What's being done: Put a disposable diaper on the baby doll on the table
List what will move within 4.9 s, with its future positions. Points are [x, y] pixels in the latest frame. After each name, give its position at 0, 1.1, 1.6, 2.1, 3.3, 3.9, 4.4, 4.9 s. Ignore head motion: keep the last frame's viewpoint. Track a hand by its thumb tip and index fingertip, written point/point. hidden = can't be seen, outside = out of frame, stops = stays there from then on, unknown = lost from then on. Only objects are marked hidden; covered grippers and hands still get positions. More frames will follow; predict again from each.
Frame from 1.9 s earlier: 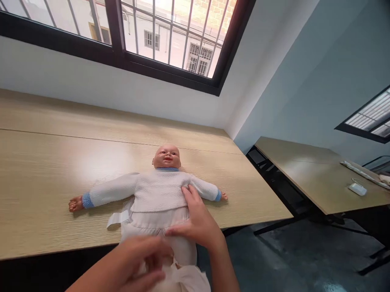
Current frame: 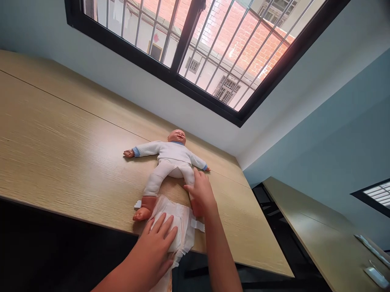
baby doll in white outfit: [175, 160] [175, 164] [175, 165] [169, 175] [166, 171] stops
white printed disposable diaper: [171, 235] [154, 280] [161, 287] outside [200, 241] [197, 237] [210, 225] [203, 230]
left hand: [164, 258]/[179, 228] [185, 185]/[182, 173] [193, 185]/[190, 180] [183, 202]/[180, 199] unknown
right hand: [186, 186]/[191, 171] outside unknown

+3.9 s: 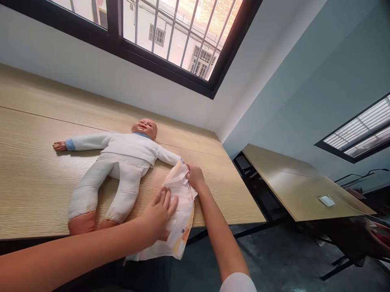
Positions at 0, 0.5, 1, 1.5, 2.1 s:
white printed disposable diaper: [172, 215] [183, 201] [177, 207] [183, 207] [177, 221]
right hand: [187, 170]/[187, 170] [185, 150]/[186, 150] [177, 158]/[176, 161] [184, 172]/[182, 170] [165, 181]/[168, 172]

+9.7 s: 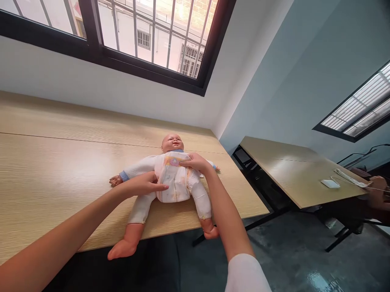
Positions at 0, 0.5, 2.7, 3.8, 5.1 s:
white printed disposable diaper: [172, 179] [170, 192] [164, 204] [159, 204] [161, 205]
left hand: [168, 187]/[161, 190] [159, 186]/[148, 198] [192, 183]/[193, 185] [190, 181]/[189, 184] [188, 183]/[189, 185]
right hand: [178, 163]/[184, 165] [191, 176]/[195, 182] [195, 187]/[196, 188] [198, 189]/[199, 192] [190, 182]/[192, 187]

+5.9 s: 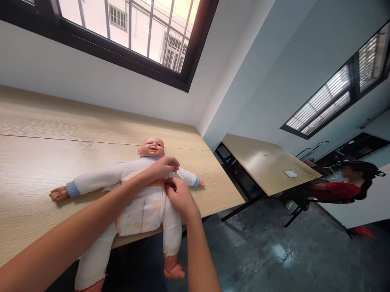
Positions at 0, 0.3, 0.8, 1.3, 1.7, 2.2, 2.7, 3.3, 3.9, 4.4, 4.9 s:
white printed disposable diaper: [142, 208] [144, 207] [131, 209] [134, 209] [136, 209] [123, 209] [128, 209] [134, 209] [137, 208] stops
left hand: [173, 169]/[179, 167] [149, 190]/[153, 179] [102, 193]/[106, 192] unknown
right hand: [170, 186]/[164, 187] [166, 197]/[169, 183] [126, 198]/[119, 190] [118, 190]/[131, 179] [117, 185]/[126, 183] [109, 177]/[127, 175] [110, 178]/[121, 177] [106, 182]/[112, 181] [124, 183]/[121, 184] [124, 176]/[124, 173] [127, 163]/[127, 168]

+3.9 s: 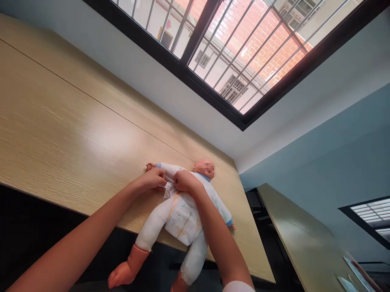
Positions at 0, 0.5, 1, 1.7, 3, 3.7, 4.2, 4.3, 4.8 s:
white printed disposable diaper: [183, 217] [183, 217] [183, 218] [189, 220] [192, 217] [198, 220] [199, 214] stops
left hand: [167, 185]/[162, 180] [183, 182]/[175, 183] [191, 191]/[189, 191] [189, 216]/[194, 200] [162, 223]/[175, 200] [192, 221]/[188, 196] [201, 219]/[195, 198] [201, 218]/[195, 197] [202, 214]/[199, 197]
right hand: [180, 189]/[179, 189] [181, 183]/[181, 180] [186, 173]/[185, 177] [207, 205]/[202, 203] [184, 258]/[196, 241] [202, 241]/[211, 226] [204, 219]/[208, 216] [205, 220]/[209, 215] [209, 215]/[211, 208]

